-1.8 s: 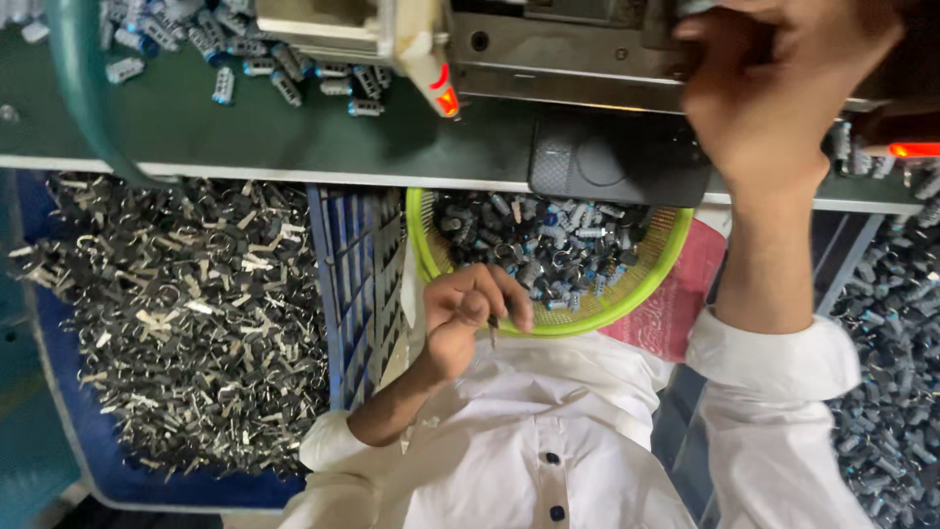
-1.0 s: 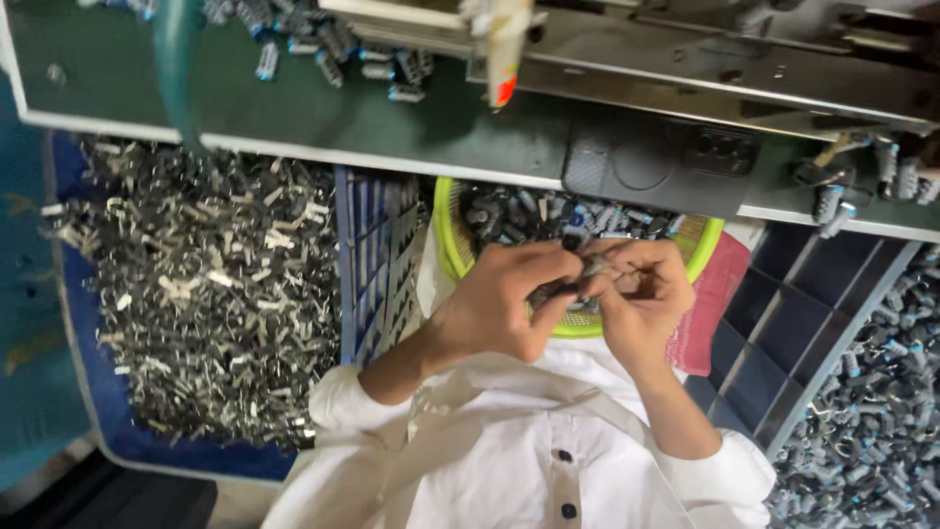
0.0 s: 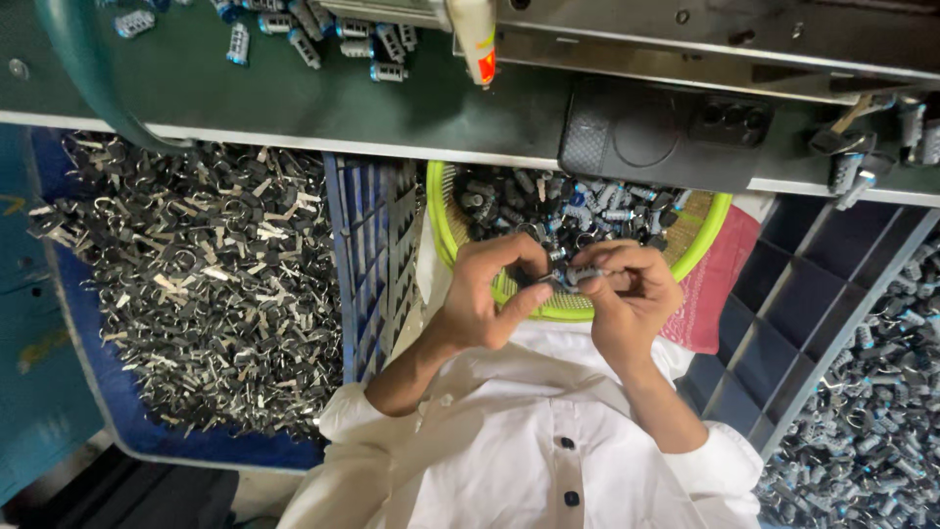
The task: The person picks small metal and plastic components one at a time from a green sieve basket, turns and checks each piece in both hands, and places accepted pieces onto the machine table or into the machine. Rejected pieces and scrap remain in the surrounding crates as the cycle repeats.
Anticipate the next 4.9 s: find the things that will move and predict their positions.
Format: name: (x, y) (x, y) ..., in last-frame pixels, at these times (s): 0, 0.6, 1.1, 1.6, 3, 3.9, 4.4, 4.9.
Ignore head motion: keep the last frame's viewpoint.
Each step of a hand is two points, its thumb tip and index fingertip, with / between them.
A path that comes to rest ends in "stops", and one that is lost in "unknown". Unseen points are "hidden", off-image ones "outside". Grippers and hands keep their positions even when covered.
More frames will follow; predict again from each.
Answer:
grey lock cylinder with blue cap: (583, 275) (619, 246) (771, 159) hidden hidden hidden hidden hidden
black-headed key: hidden hidden hidden hidden (537, 260) (548, 251) (563, 261) hidden
grey lock cylinder with blue cap: hidden hidden hidden hidden hidden (588, 252) (592, 252) (775, 88)
left hand: (551, 291)/(545, 273) (480, 337)/(485, 322) (528, 284)/(527, 273) (533, 259)/(543, 234) (524, 254)/(541, 257) (560, 268)/(550, 242) (555, 273)/(570, 256) (460, 253)/(472, 244)
right hand: (585, 276)/(605, 264) (612, 257)/(634, 237) (739, 149)/(809, 154) unknown

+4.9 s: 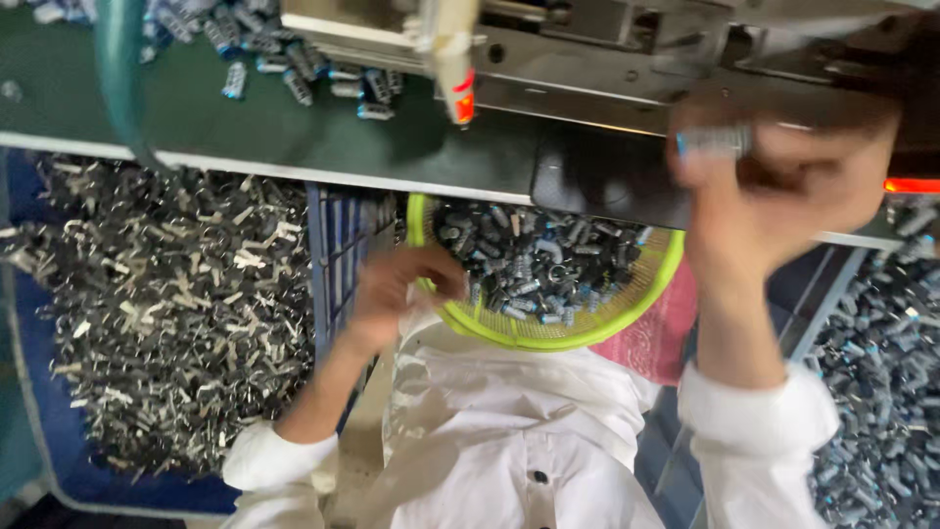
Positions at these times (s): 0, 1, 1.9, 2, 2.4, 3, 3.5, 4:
grey lock cylinder with blue cap: (712, 143) (695, 29) hidden hidden hidden hidden hidden hidden
black-headed key: hidden (525, 285) (562, 310) (556, 376) (513, 298) (523, 310) (519, 284) hidden
grey lock cylinder with blue cap: hidden hidden (584, 299) (594, 294) (732, 107) (685, 35) hidden hidden
left hand: (438, 284)/(449, 275) (548, 288)/(552, 274) (550, 333)/(568, 329) (548, 348)/(554, 354) (509, 303)/(517, 298) (517, 312)/(535, 313) (533, 294)/(522, 268) (508, 303)/(522, 289)
right hand: (700, 137)/(757, 146) (724, 40)/(726, 28) (588, 305)/(605, 292) (602, 294)/(607, 282) (724, 118)/(775, 113) (724, 92)/(725, 84) (554, 283)/(558, 282) (563, 270)/(583, 261)

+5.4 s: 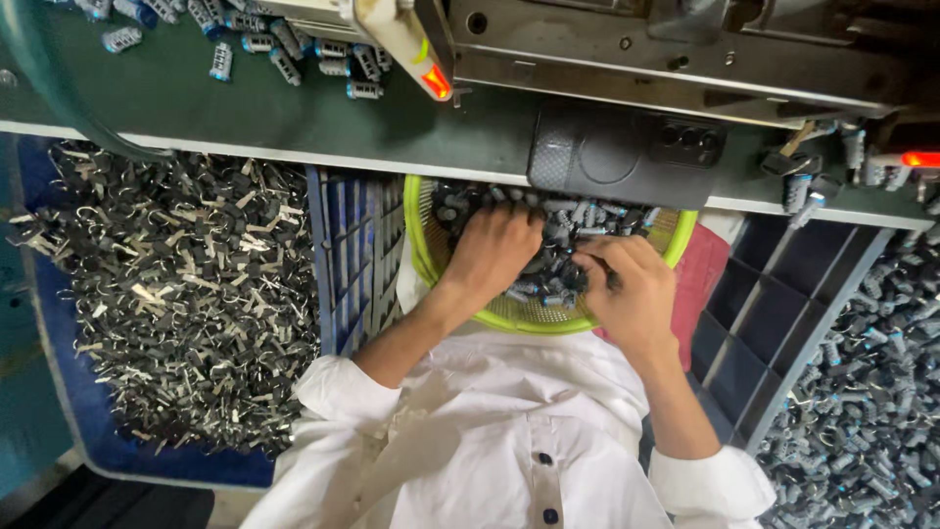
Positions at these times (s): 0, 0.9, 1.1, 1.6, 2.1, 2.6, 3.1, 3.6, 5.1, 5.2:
grey lock cylinder with blue cap: hidden (557, 286) (565, 276) (709, 8) hidden hidden hidden hidden hidden hidden
black-headed key: hidden (529, 292) (524, 299) (511, 317) (481, 297) (514, 266) hidden hidden hidden hidden
grey lock cylinder with blue cap: hidden hidden hidden hidden hidden (565, 263) (598, 242) hidden hidden hidden
grey lock cylinder with blue cap: hidden hidden hidden hidden hidden hidden hidden hidden (561, 277) (529, 304)
left hand: (520, 237)/(529, 222) (526, 291)/(536, 286) (532, 323)/(541, 317) (498, 294)/(525, 306) (469, 305)/(505, 315) (536, 273)/(534, 255) (356, 286)/(359, 278) (521, 249)/(536, 227) (534, 304)/(536, 294) (509, 329)/(505, 320)
right hand: (580, 255)/(582, 250) (561, 291)/(579, 279) (570, 268)/(582, 265) (747, 27)/(766, 30) (661, 198)/(658, 180) (563, 264)/(573, 256) (595, 235)/(628, 222) (775, 41)/(777, 44) (557, 280)/(577, 274) (537, 286)/(555, 279)

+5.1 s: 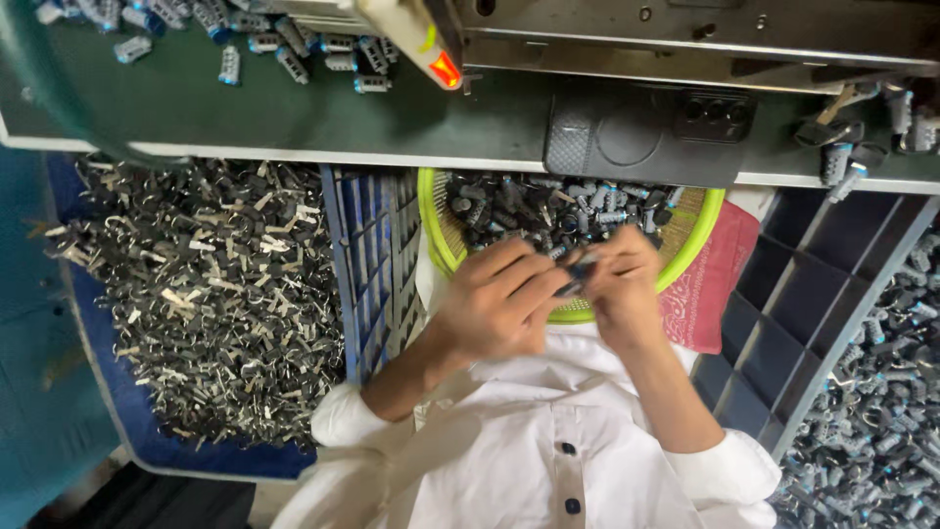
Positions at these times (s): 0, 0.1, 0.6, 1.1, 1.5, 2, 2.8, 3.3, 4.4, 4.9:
grey lock cylinder with blue cap: (582, 263) (550, 291) (715, 181) hidden hidden hidden hidden hidden hidden hidden
grey lock cylinder with blue cap: hidden hidden hidden (591, 265) (696, 263) outside hidden hidden hidden hidden
black-headed key: hidden hidden hidden hidden hidden (550, 253) (564, 265) (545, 302) hidden (533, 264)
left hand: (555, 292)/(556, 282) (530, 319)/(526, 310) (248, 263)/(279, 235) (520, 268)/(537, 242) (537, 238)/(544, 231) (550, 260)/(557, 245) (581, 281)/(579, 260) (566, 314)/(562, 307) (508, 284)/(534, 296) (555, 275)/(549, 248)
right hand: (578, 266)/(598, 259) (557, 273)/(575, 265) (676, 182)/(709, 162) (587, 264)/(598, 250) (715, 271)/(704, 251) outside (601, 270)/(624, 260) (614, 250)/(644, 245) (727, 37)/(722, 47) (585, 263)/(611, 254)

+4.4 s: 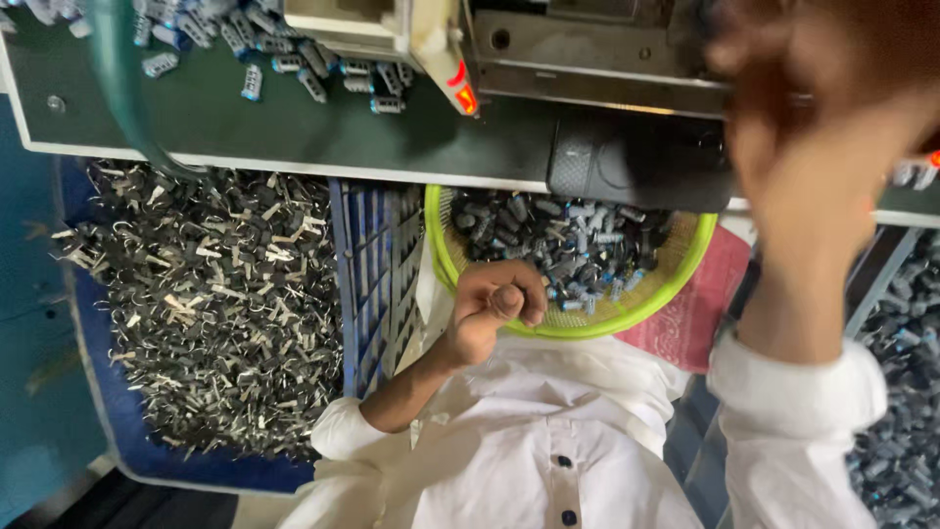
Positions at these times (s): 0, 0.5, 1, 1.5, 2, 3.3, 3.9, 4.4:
grey lock cylinder with blue cap: hidden (583, 286) (612, 271) hidden hidden hidden hidden hidden
grey lock cylinder with blue cap: hidden hidden hidden hidden hidden (616, 283) (676, 228) hidden
black-headed key: hidden hidden hidden hidden hidden (572, 284) (528, 288) hidden
left hand: (511, 300)/(534, 312) (555, 293)/(551, 266) (390, 356)/(391, 338) outside (592, 430)/(620, 407) (586, 297)/(584, 279) (525, 275)/(535, 267) (496, 291)/(526, 310)
right hand: (718, 78)/(713, 87) (583, 282)/(609, 274) (601, 282)/(629, 251) (796, 12)/(822, 26) (782, 42)/(791, 49) (623, 282)/(646, 283) (660, 232)/(712, 230) (764, 10)/(753, 7)

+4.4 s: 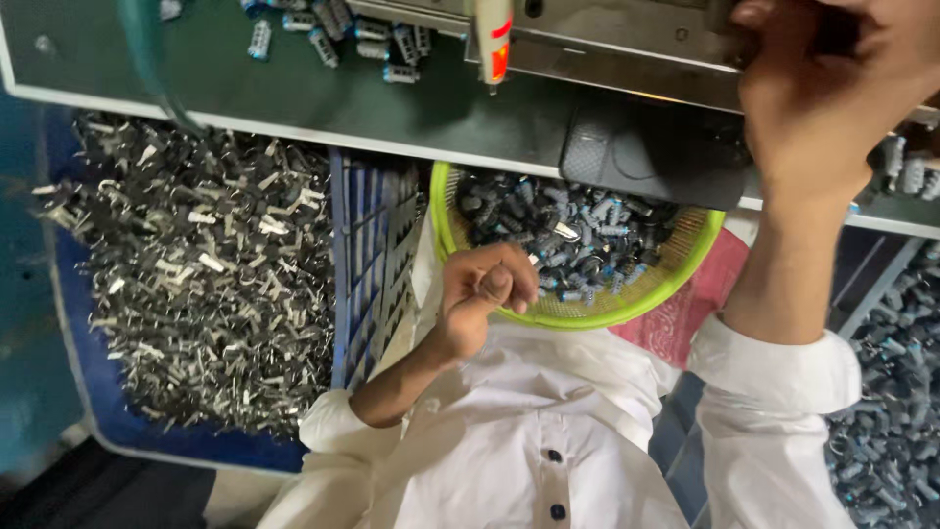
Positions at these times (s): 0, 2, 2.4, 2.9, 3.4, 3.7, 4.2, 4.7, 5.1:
grey lock cylinder with blue cap: hidden hidden hidden hidden (579, 278) (648, 265) (646, 241) outside hidden
black-headed key: hidden hidden hidden hidden (537, 281) (544, 264) (500, 279) (502, 271) (514, 267)
left hand: (501, 276)/(528, 298) (559, 237)/(553, 230) (410, 274)/(405, 275) (505, 251)/(503, 227) (556, 294)/(552, 281) (541, 275)/(541, 266) (525, 271)/(527, 285) (532, 271)/(528, 278) (542, 270)/(539, 277)
right hand: (801, 3)/outside (808, 74)/(841, 26) (559, 274)/(557, 249) (530, 253)/(522, 228) (583, 276)/(615, 270) (631, 276)/(663, 244) (635, 244)/(679, 247) (821, 11)/outside (736, 164)/(740, 124)

